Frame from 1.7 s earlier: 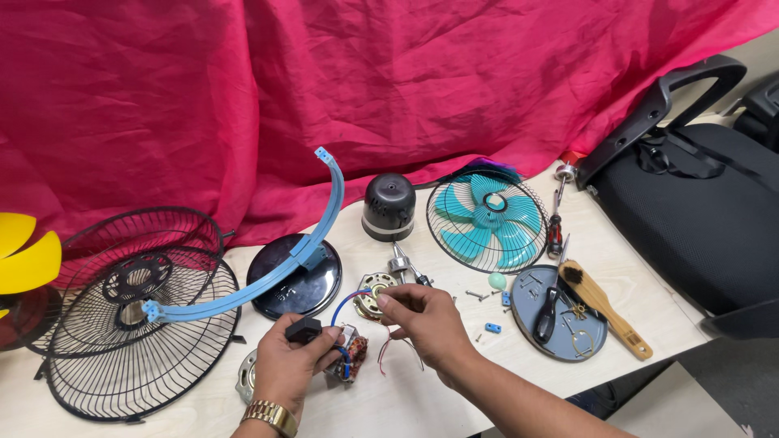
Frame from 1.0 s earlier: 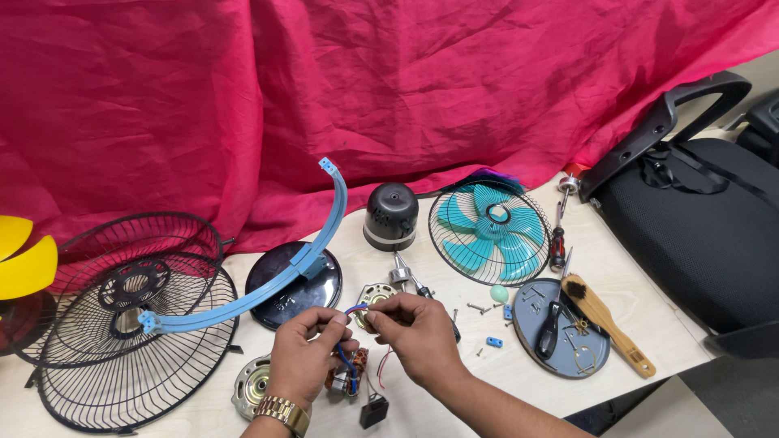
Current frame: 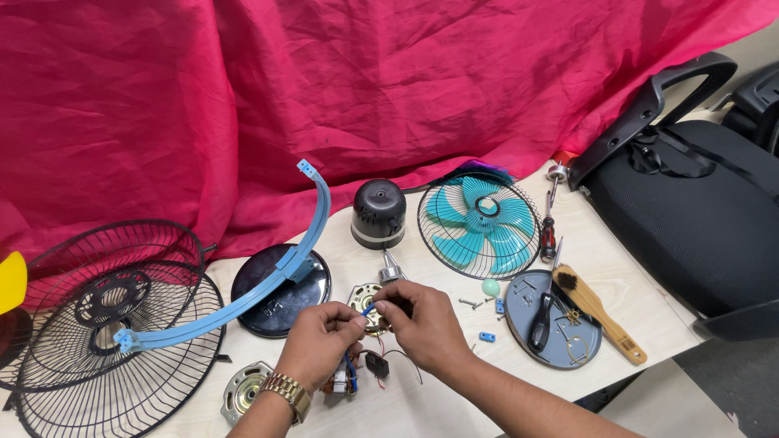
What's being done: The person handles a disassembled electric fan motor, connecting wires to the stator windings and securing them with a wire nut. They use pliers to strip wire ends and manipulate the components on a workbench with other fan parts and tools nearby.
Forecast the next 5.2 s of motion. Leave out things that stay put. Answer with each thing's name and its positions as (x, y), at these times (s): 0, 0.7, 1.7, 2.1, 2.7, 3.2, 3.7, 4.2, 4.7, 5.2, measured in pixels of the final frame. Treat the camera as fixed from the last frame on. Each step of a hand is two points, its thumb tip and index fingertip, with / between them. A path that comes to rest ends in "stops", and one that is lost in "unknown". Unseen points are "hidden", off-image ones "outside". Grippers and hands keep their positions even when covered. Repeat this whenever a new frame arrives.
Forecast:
left hand: (365, 320)/(364, 324) (354, 317)/(357, 320) (351, 316)/(357, 322) (353, 315)/(363, 321) (352, 314)/(344, 307) (350, 316)/(351, 303) (360, 318)/(360, 305) (337, 301)/(336, 304) (336, 310)/(339, 317) (346, 314)/(343, 320)
right hand: (377, 304)/(376, 303) (380, 308)/(369, 300) (379, 313)/(376, 310) (374, 315)/(369, 304) (373, 309)/(364, 303) (360, 315)/(353, 310) (374, 316)/(372, 312) (377, 318)/(378, 318) (374, 340)/(373, 337) (392, 301)/(384, 295)

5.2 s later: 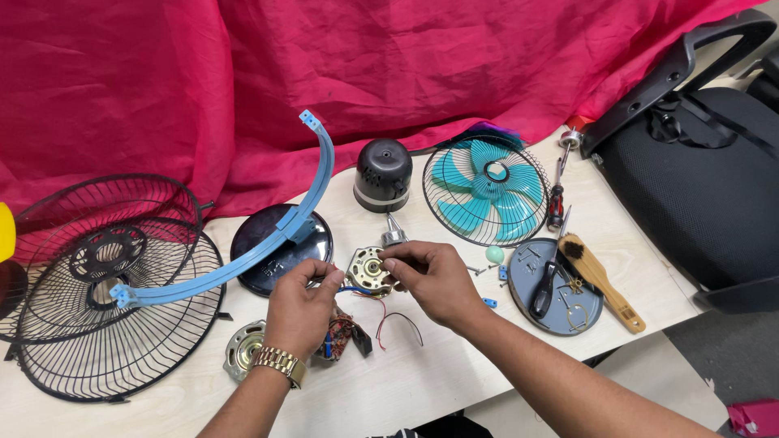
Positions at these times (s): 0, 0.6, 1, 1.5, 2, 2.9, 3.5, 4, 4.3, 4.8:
left hand: (341, 277)/(338, 282) (348, 289)/(344, 292) (353, 292)/(351, 295) (351, 276)/(342, 288) (343, 279)/(339, 284) (337, 277)/(334, 281) (342, 284)/(339, 281) (338, 275)/(340, 283) (343, 277)/(341, 280) (345, 275)/(346, 281)
right hand: (390, 264)/(382, 259) (362, 279)/(354, 273) (358, 283)/(356, 284) (353, 280)/(351, 278) (358, 273)/(353, 275) (349, 284)/(348, 284) (354, 283)/(356, 284) (350, 282)/(348, 280) (351, 281)/(349, 283) (355, 274)/(348, 280)

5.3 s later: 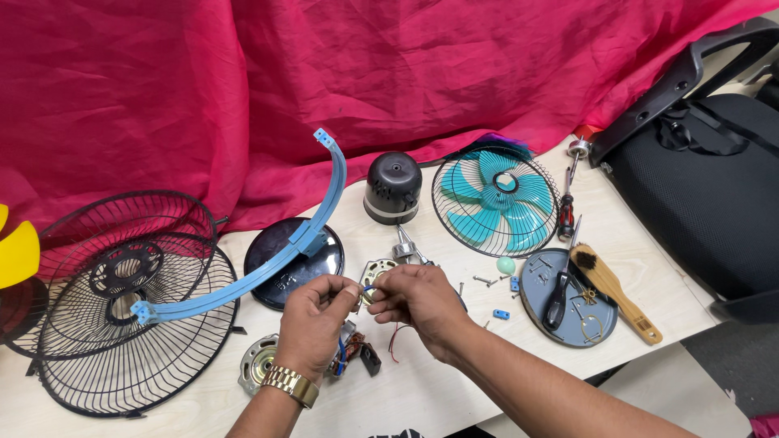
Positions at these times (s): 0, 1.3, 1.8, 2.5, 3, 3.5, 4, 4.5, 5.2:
left hand: (356, 289)/(360, 290) (343, 299)/(349, 305) (354, 289)/(357, 297) (363, 290)/(358, 294) (359, 291)/(358, 297) (362, 291)/(365, 302) (351, 291)/(357, 300) (352, 293)/(353, 291) (319, 269)/(326, 304)
right hand: (387, 281)/(379, 288) (364, 300)/(355, 293) (365, 293)/(364, 290) (368, 296)/(373, 303) (373, 285)/(365, 297) (377, 289)/(370, 299) (367, 299)/(359, 289) (358, 296)/(359, 304) (358, 297)/(359, 306)

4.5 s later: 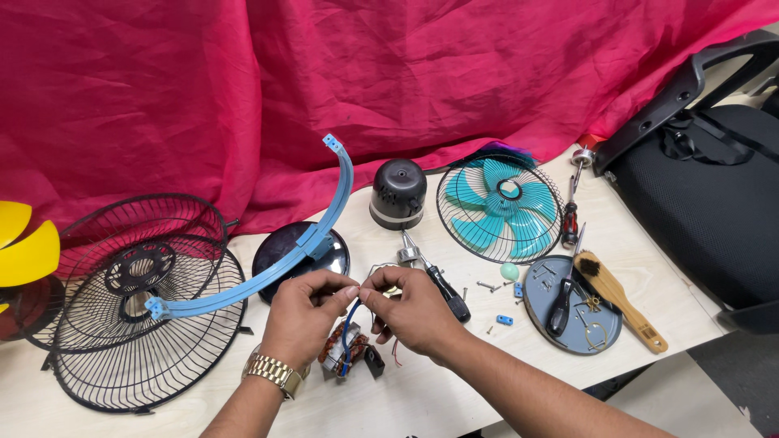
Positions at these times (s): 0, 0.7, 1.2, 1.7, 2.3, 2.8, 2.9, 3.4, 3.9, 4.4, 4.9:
copper-wound fan motor stator with wires and black capacitor: (343, 353) (344, 349) (346, 352) (337, 351) (336, 353) (340, 339) (342, 340) (368, 342) (371, 354) (371, 344) (368, 338)
left hand: (354, 291)/(355, 289) (323, 268)/(329, 303) (343, 285)/(336, 293) (304, 262)/(323, 291) (340, 298)/(342, 288) (330, 288)/(329, 287) (334, 288)/(331, 286) (327, 239)/(322, 255) (279, 248)/(300, 240) (323, 264)/(329, 225) (318, 248)/(307, 267)
right hand: (359, 293)/(360, 301) (360, 295)/(361, 304) (346, 296)/(351, 307) (350, 295)/(353, 303) (345, 298)/(348, 305) (342, 328)/(334, 300) (341, 320)/(335, 300) (347, 258)/(341, 269) (360, 248)/(348, 262) (351, 259)/(349, 277) (341, 261)/(342, 277)

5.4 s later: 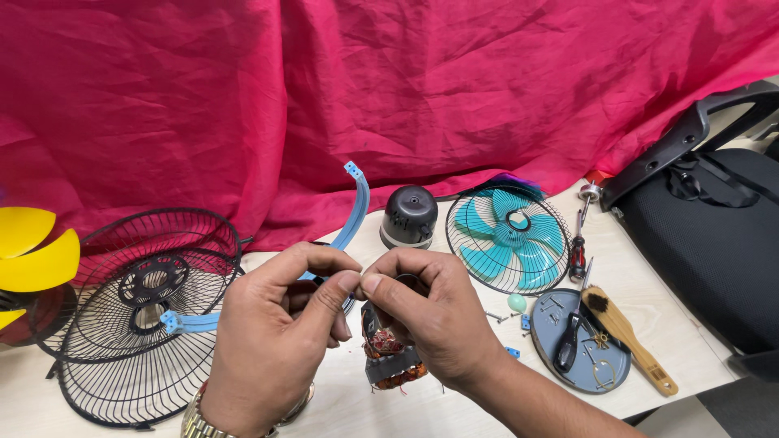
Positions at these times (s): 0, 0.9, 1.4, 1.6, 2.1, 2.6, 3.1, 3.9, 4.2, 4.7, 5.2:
copper-wound fan motor stator with wires and black capacitor: (394, 360) (392, 355) (386, 358) (389, 359) (382, 357) (378, 359) (382, 365) (371, 392) (364, 385) (353, 376) (360, 372)
left hand: (355, 276)/(357, 275) (345, 274)/(344, 272) (336, 268)/(327, 298) (343, 285)/(340, 263) (342, 276)/(338, 273) (336, 275)/(322, 288) (323, 280)/(328, 311) (363, 363)/(365, 340) (347, 353)/(351, 353) (346, 326)/(338, 303) (351, 324)/(349, 323)
right hand: (371, 278)/(367, 295) (363, 275)/(358, 292) (356, 286)/(355, 302) (360, 283)/(358, 298) (355, 280)/(354, 298) (346, 289)/(348, 306) (347, 298)/(345, 315) (343, 339)/(359, 333) (362, 331)/(355, 326) (358, 315)/(356, 313) (363, 327)/(368, 322)

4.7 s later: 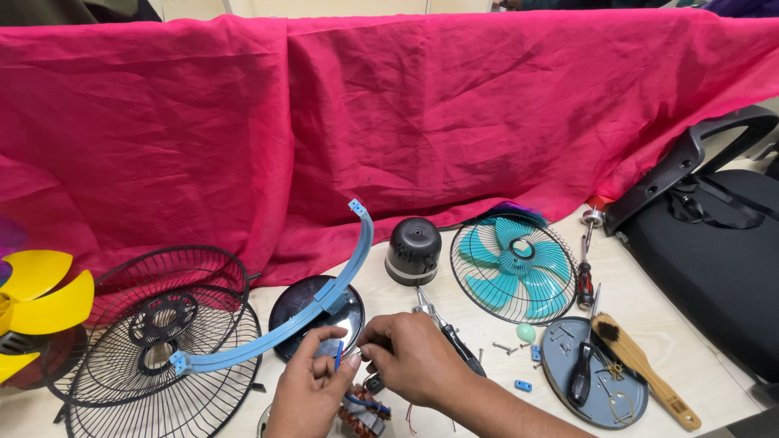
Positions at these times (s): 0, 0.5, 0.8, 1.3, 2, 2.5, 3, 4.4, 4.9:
left hand: (355, 359)/(347, 336) (359, 358)/(358, 357) (360, 362)/(357, 367) (359, 357)/(356, 360) (341, 359)/(339, 357) (340, 358)/(337, 356) (352, 359)/(347, 358) (361, 352)/(355, 351) (363, 358)/(359, 353)
right hand: (366, 350)/(364, 347) (371, 361)/(376, 356) (370, 363)/(376, 364) (359, 363)/(377, 365) (348, 356)/(359, 356) (346, 356)/(359, 355) (367, 355)/(366, 363) (377, 342)/(370, 348) (376, 347)/(373, 355)

